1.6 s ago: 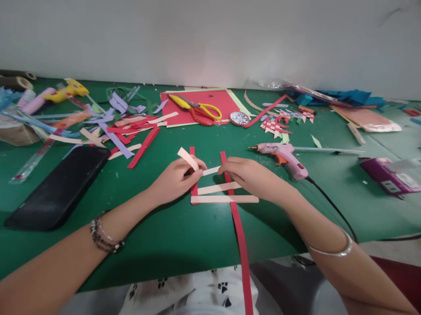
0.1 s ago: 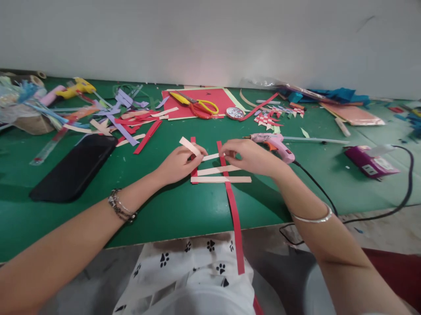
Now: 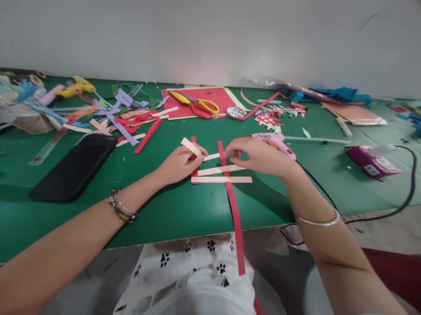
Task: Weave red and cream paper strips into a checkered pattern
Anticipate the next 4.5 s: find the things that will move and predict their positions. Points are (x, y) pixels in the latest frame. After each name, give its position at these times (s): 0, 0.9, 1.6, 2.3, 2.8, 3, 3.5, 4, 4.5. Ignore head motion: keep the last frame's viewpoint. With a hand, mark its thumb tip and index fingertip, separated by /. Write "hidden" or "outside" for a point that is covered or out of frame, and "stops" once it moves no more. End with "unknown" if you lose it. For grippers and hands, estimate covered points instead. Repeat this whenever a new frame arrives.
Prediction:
folded red paper strip: (195, 162) (194, 145) (194, 152) (194, 152) (194, 152) (194, 152) (194, 152) (195, 149) (190, 147)
cream paper strip: (218, 170) (218, 170) (224, 171) (223, 171) (225, 167) (219, 161) (216, 162) (212, 164) (208, 162)
left hand: (205, 155)/(205, 162) (211, 169)/(213, 167) (214, 171)/(213, 174) (212, 171)/(217, 174) (217, 171)/(208, 178) (216, 167)/(207, 175) (214, 166)/(209, 174) (208, 168)/(204, 171) (206, 165)/(201, 170)
right hand: (231, 159)/(226, 162) (226, 155)/(212, 154) (224, 158)/(211, 154) stops

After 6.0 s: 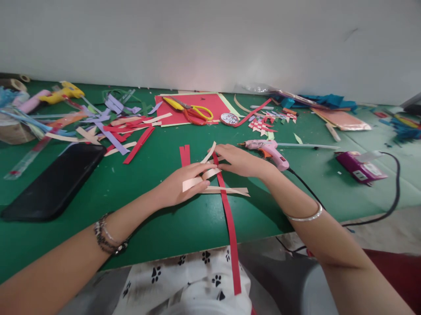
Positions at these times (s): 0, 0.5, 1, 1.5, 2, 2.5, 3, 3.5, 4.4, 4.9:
long red paper strip: (229, 215) (229, 215) (230, 215) (230, 215) (230, 215) (230, 215) (230, 220) (232, 219) (241, 190) (217, 176)
cream paper strip: (203, 178) (207, 176) (215, 174) (218, 172) (216, 173) (214, 174) (217, 172) (220, 171) (211, 172) (213, 168)
left hand: (208, 182)/(217, 169) (207, 181)/(216, 165) (206, 182)/(214, 171) (204, 181)/(208, 178) (205, 174)/(209, 175) (193, 188)/(197, 184) (215, 176)/(214, 170) (217, 173)/(213, 177) (207, 174)/(210, 179) (212, 176)/(209, 180)
right hand: (219, 165)/(212, 162) (230, 156)/(212, 159) (237, 186)/(227, 181) (232, 192)/(226, 194) (232, 186)/(227, 193) (231, 193)/(226, 194) (233, 233)/(221, 206) (234, 246)/(223, 211) (225, 187)/(225, 190) (218, 181)/(221, 182)

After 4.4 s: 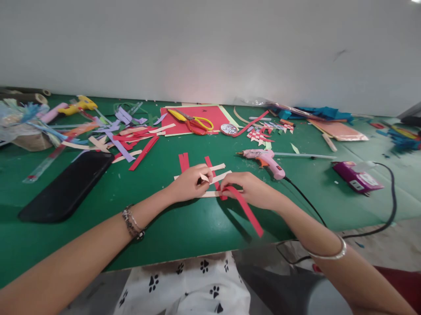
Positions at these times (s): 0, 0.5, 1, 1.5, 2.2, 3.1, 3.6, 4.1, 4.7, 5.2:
folded red paper strip: (185, 166) (185, 166) (185, 166) (185, 166) (185, 166) (185, 168) (185, 168) (185, 168) (186, 174) (191, 175)
long red paper strip: (238, 197) (215, 183) (216, 177) (217, 179) (217, 177) (216, 177) (215, 176) (216, 177) (211, 175) (209, 176)
cream paper strip: (210, 169) (210, 169) (210, 169) (210, 169) (210, 169) (210, 169) (210, 169) (210, 169) (199, 170) (200, 170)
cream paper strip: (210, 179) (212, 175) (210, 176) (212, 168) (217, 179) (216, 180) (215, 181) (214, 182) (205, 185) (204, 186)
left hand: (206, 181)/(209, 186) (211, 183)/(208, 187) (219, 194)/(207, 184) (218, 194)/(206, 181) (216, 189)/(214, 177) (201, 210)/(213, 192) (212, 232)/(220, 199) (212, 234)/(220, 201) (196, 194)/(195, 169) (195, 199)/(196, 174)
right hand: (222, 193)/(223, 197) (217, 188)/(219, 189) (218, 182)/(216, 186) (218, 175)/(216, 178) (217, 173)/(218, 175) (225, 172)/(223, 172) (224, 177)/(223, 177) (225, 178)/(222, 178) (220, 199)/(214, 182) (218, 198)/(211, 185)

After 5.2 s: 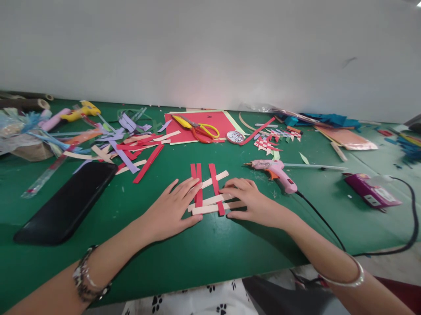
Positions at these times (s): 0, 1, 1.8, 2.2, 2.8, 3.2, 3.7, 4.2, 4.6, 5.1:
folded red paper strip: (198, 188) (199, 189) (195, 188) (191, 190) (192, 189) (190, 191) (190, 190) (188, 192) (188, 191) (188, 188)
long red paper strip: (216, 189) (202, 189) (201, 189) (199, 189) stops
cream paper strip: (207, 183) (207, 182) (204, 185) (195, 189) (200, 187) (204, 185) (205, 185) (205, 185) (206, 185) (201, 186)
cream paper strip: (212, 200) (209, 200) (206, 199) (205, 199) (204, 198) (204, 198) (204, 199) (207, 198) (212, 197) (212, 194)
cream paper strip: (217, 207) (211, 209) (209, 208) (210, 206) (208, 205) (209, 205) (209, 205) (210, 205) (211, 204) (208, 206)
left hand: (203, 216)/(203, 186) (204, 215)/(204, 183) (195, 217)/(202, 183) (195, 217)/(197, 182) (200, 215)/(200, 180) (197, 210)/(197, 180) (198, 209)/(200, 186) (195, 209)/(197, 186) (195, 210)/(198, 187) (187, 218)/(192, 207)
right hand: (227, 215)/(219, 199) (211, 214)/(202, 198) (205, 210)/(202, 187) (205, 209)/(203, 195) (202, 209)/(195, 189) (215, 196)/(214, 194) (214, 195)/(214, 197) (220, 193)/(218, 197) (226, 192)/(223, 195) (215, 212)/(212, 207)

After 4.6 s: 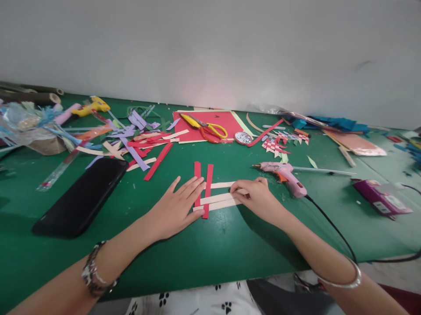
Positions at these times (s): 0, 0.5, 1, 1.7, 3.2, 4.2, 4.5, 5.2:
cream paper strip: (220, 205) (217, 206) (214, 213) (217, 213) (216, 211) (220, 212) stops
left hand: (205, 209)/(207, 187) (197, 217)/(201, 207) (198, 213)/(199, 206) (200, 212)/(201, 210) (200, 211)/(198, 214) (196, 231)/(202, 217) (198, 250)/(205, 220) (198, 248)/(205, 220)
right hand: (235, 192)/(232, 196) (224, 213)/(221, 207) (218, 214)/(219, 216) (218, 219)/(214, 212) (221, 210)/(223, 216) (223, 197)/(223, 194) (216, 198)/(222, 194) (212, 197)/(219, 198)

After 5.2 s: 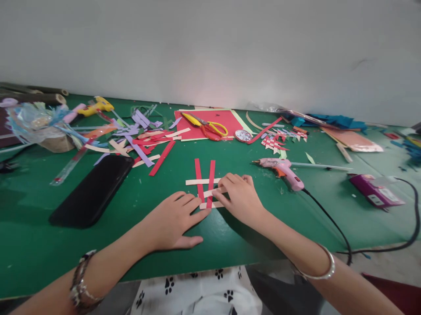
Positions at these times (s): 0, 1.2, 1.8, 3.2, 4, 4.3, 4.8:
right hand: (214, 190)/(221, 192) (214, 192)/(220, 199) (216, 195)/(221, 201) (210, 170)/(204, 165) (207, 166)/(202, 158) (216, 177)/(215, 171) (213, 180)/(213, 182)

